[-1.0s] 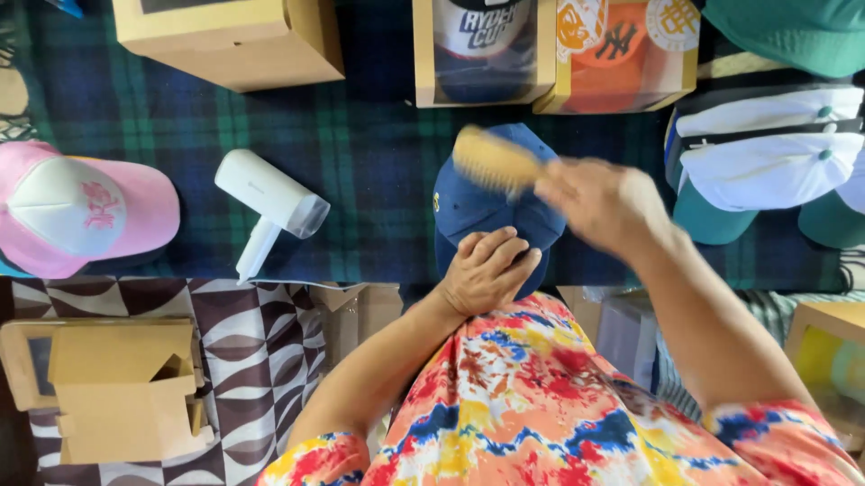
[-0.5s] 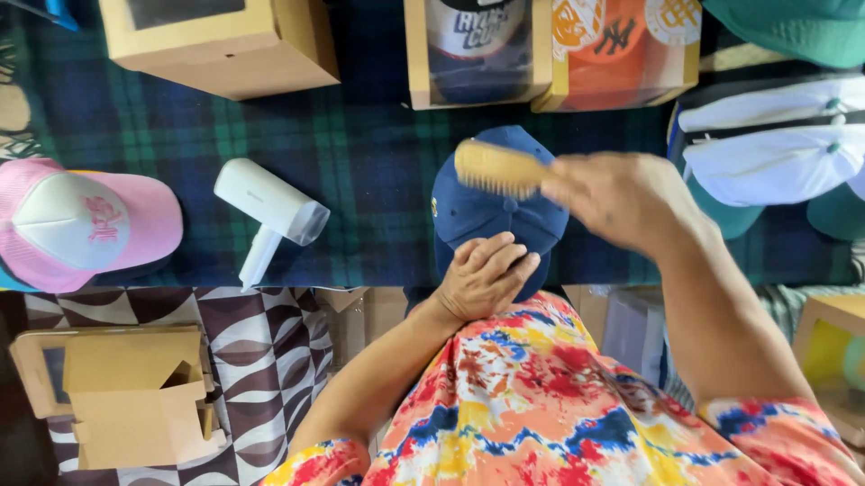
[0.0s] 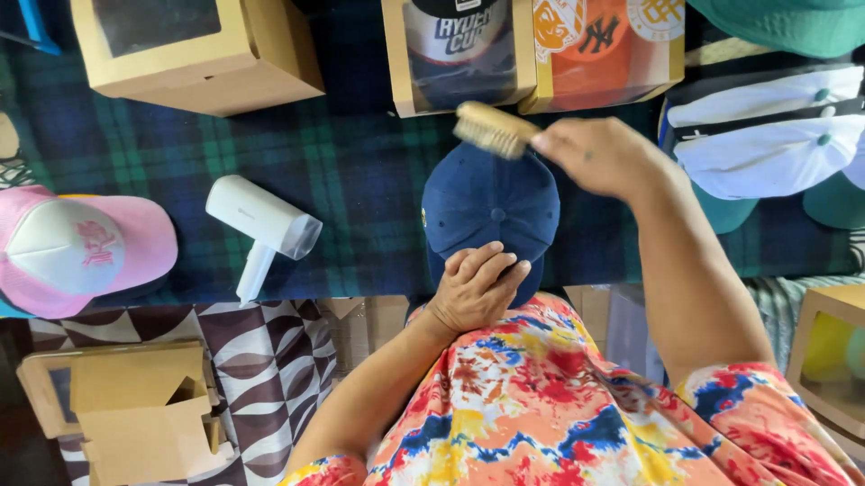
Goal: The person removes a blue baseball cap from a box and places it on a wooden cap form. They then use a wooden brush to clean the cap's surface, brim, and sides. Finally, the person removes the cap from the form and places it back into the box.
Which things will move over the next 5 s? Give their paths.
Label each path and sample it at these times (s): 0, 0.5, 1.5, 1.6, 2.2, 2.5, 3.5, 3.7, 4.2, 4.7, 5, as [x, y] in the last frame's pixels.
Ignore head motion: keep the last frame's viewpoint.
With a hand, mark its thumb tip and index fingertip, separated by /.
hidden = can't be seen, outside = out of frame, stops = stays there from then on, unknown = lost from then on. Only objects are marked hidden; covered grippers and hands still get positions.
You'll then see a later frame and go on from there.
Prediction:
wooden brush: [500, 131] [516, 185] [543, 226] [554, 193] [562, 143] [494, 180] [505, 194] [406, 179] [407, 220] [406, 237] [421, 246]
left hand: [515, 283]/[529, 268] [447, 283]/[434, 257] [443, 280]/[432, 249] [442, 279]/[432, 249] [504, 262]/[511, 245] [521, 233]/[521, 213] [464, 205]/[450, 196] [390, 189]/[381, 201] [400, 245]/[398, 252] [403, 268]/[401, 279] [443, 287]/[449, 278]
right hand: [540, 154]/[542, 155] [557, 221]/[561, 218] [579, 265]/[569, 260] [570, 245]/[561, 247] [590, 176]/[589, 187] [506, 264]/[511, 230] [546, 193]/[557, 183] [537, 194]/[538, 170] [547, 182]/[544, 161] [543, 184]/[541, 165] [449, 328]/[449, 277]

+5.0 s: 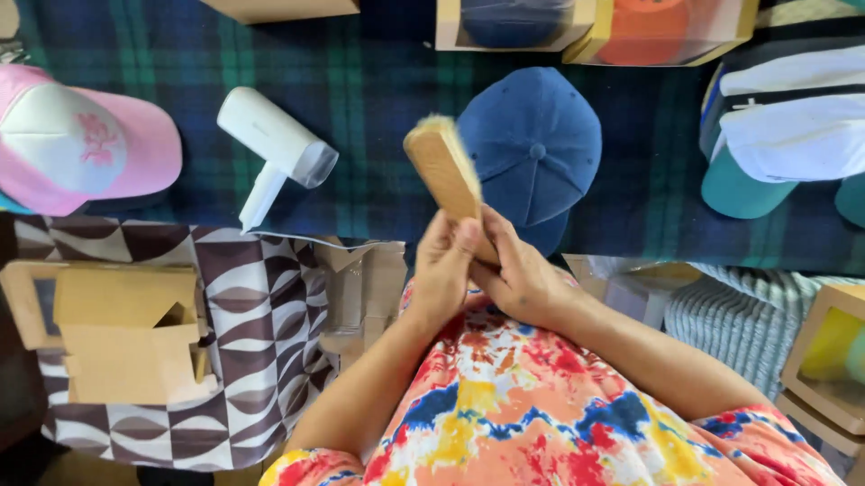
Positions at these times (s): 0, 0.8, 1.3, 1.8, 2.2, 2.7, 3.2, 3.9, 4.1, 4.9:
blue baseball cap: [530, 159] [526, 159] [518, 159] [397, 97] [456, 101] [535, 196] [530, 174] [542, 182] [551, 178] [558, 184]
wooden brush: [447, 175] [622, 154] [616, 153] [609, 151] [609, 151] [609, 151] [612, 150] [616, 148] [700, 130] [520, 180]
left hand: [465, 220]/[472, 212] [458, 192]/[443, 173] [445, 163]/[439, 141] [326, 110]/[332, 96] [353, 141]/[349, 98] [476, 205]/[486, 217] [464, 181]/[462, 187] [476, 197]/[474, 193] [485, 196]/[483, 187] [500, 218]/[494, 191]
right hand: [466, 263]/[473, 210] [614, 193]/[631, 177] [600, 112]/[558, 113] [450, 14]/[441, 26] [552, 74]/[562, 16] [607, 164]/[611, 194] [589, 151]/[586, 142] [625, 204]/[632, 185] [668, 183]/[675, 173] [545, 211]/[556, 216]

